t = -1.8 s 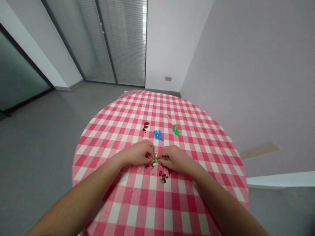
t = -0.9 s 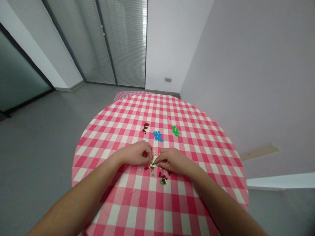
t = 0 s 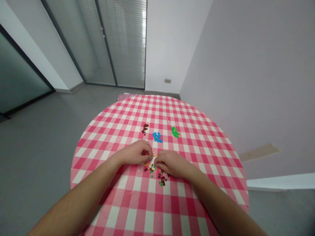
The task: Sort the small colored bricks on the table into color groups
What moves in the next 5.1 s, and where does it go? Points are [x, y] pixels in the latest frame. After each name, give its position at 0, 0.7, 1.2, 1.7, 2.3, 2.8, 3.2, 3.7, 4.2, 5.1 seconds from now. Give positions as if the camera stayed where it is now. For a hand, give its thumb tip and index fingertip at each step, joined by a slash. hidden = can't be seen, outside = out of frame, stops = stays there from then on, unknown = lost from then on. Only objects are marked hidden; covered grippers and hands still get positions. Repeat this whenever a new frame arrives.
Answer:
small green brick: [155, 165] [180, 136] [179, 136] [179, 136] hidden hidden hidden hidden hidden hidden
small green brick: [155, 168] [155, 168] [155, 168] [155, 168] [155, 168] [154, 167] [154, 165] [181, 137] [180, 137] [179, 137]
left hand: [148, 157]/[150, 161] [150, 156]/[151, 160] [149, 155]/[150, 160] [149, 155]/[150, 160] [147, 155]/[150, 160] [147, 155]/[151, 158] [147, 154]/[150, 158] [149, 154]/[151, 158] [149, 154]/[151, 158] [147, 173]/[149, 174]
right hand: [158, 164]/[156, 169] [183, 137]/[181, 133] [185, 139]/[180, 131] [181, 136]/[180, 132] [156, 163]/[154, 169] [157, 166]/[155, 172] [158, 163]/[156, 167] [184, 138]/[181, 138] [183, 137]/[181, 138] [166, 153]/[165, 155]

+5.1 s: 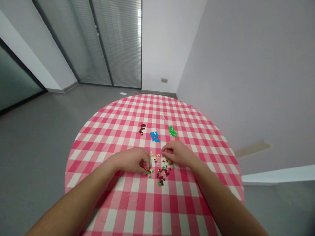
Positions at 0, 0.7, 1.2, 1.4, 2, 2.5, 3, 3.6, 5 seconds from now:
small green brick: [152, 172] [153, 167] [177, 137] [177, 136] [175, 136] hidden hidden hidden hidden
small green brick: [149, 173] [149, 173] [149, 173] [149, 173] [149, 173] [150, 173] [152, 165] [153, 149] [177, 136]
left hand: [145, 173]/[148, 173] [140, 161]/[143, 163] [140, 171]/[139, 172] [141, 170]/[141, 171] [142, 167]/[147, 171] [149, 173]/[150, 179] [149, 164]/[150, 167] [152, 151]/[149, 147] [150, 155]/[145, 155]
right hand: [164, 152]/[163, 154] [155, 165]/[156, 168] [180, 138]/[176, 138] [179, 137]/[177, 135] [178, 137]/[175, 137] [162, 161]/[161, 165] [160, 157]/[157, 161] [155, 151]/[152, 151] [178, 138]/[176, 138]

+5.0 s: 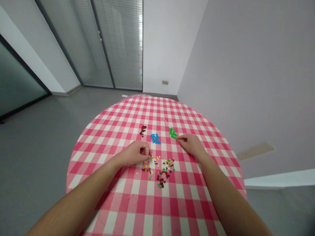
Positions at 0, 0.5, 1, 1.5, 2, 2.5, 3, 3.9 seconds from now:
small green brick: [150, 179] [150, 179] [150, 179] [153, 159] [153, 154] [154, 156] [171, 139] [172, 137]
left hand: [150, 157]/[146, 158] [150, 173]/[150, 174] [151, 180]/[146, 179] [150, 160]/[153, 160] [151, 156]/[152, 155] [153, 156]/[154, 158] [154, 149]/[154, 152] [154, 170]/[155, 172]
right hand: [179, 140]/[176, 140] [174, 142]/[173, 144] [167, 150]/[167, 153] [161, 151]/[159, 153] [156, 155]/[154, 155] [155, 156]/[153, 156] [172, 142]/[170, 142] [173, 140]/[172, 141]

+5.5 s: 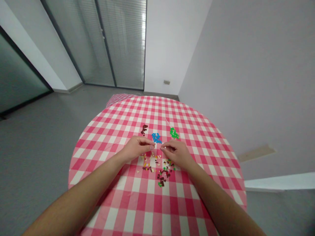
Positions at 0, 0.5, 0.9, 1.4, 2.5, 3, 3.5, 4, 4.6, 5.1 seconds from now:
small green brick: [155, 146] [154, 151] [155, 153] [178, 139] [177, 138] hidden hidden hidden hidden hidden
small green brick: [170, 160] [170, 160] [170, 160] [170, 160] [169, 159] [167, 159] [174, 145] [178, 141] [177, 138] hidden
left hand: [154, 148]/[155, 146] [156, 153]/[149, 151] [156, 154]/[150, 153] [154, 149]/[148, 148] stops
right hand: [162, 148]/[160, 148] [159, 152]/[155, 153] [158, 155]/[154, 154] [179, 141]/[177, 142] [173, 159]/[168, 161] [169, 160]/[166, 162] [176, 144]/[173, 147] [179, 141]/[177, 143] [178, 141]/[177, 144] [168, 159]/[167, 162]

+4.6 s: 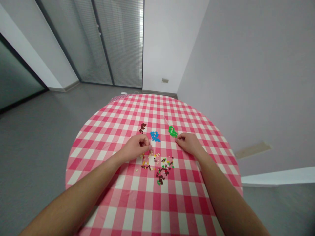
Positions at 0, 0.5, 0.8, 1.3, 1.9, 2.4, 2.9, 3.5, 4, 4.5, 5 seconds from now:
small green brick: [166, 161] [165, 160] [165, 159] [173, 137] [175, 138] [175, 135] hidden hidden hidden hidden hidden
small green brick: [169, 163] [169, 163] [169, 163] [169, 163] [169, 163] [169, 163] [169, 164] [168, 163] [168, 150] [176, 140] [176, 138]
right hand: [176, 139]/[176, 142] [167, 157]/[165, 160] [168, 159]/[166, 163] [175, 137]/[173, 138] [177, 139]/[175, 139] [176, 137]/[176, 139] [173, 164]/[169, 167] [171, 164]/[169, 166] [170, 149]/[169, 153] [177, 140]/[176, 141] [177, 140]/[176, 141]

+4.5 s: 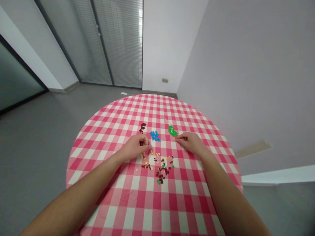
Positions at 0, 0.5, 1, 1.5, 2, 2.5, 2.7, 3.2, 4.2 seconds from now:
small green brick: [173, 167] [173, 167] [173, 167] [173, 167] [172, 167] [170, 158] [176, 139] [177, 137] [177, 135]
right hand: [177, 139]/[175, 140] [177, 139]/[176, 141] [175, 140]/[174, 141] [179, 163]/[171, 167] [177, 166]/[169, 169] [172, 158]/[170, 160] [177, 140]/[175, 141] [178, 138]/[177, 139] [175, 162]/[172, 163]

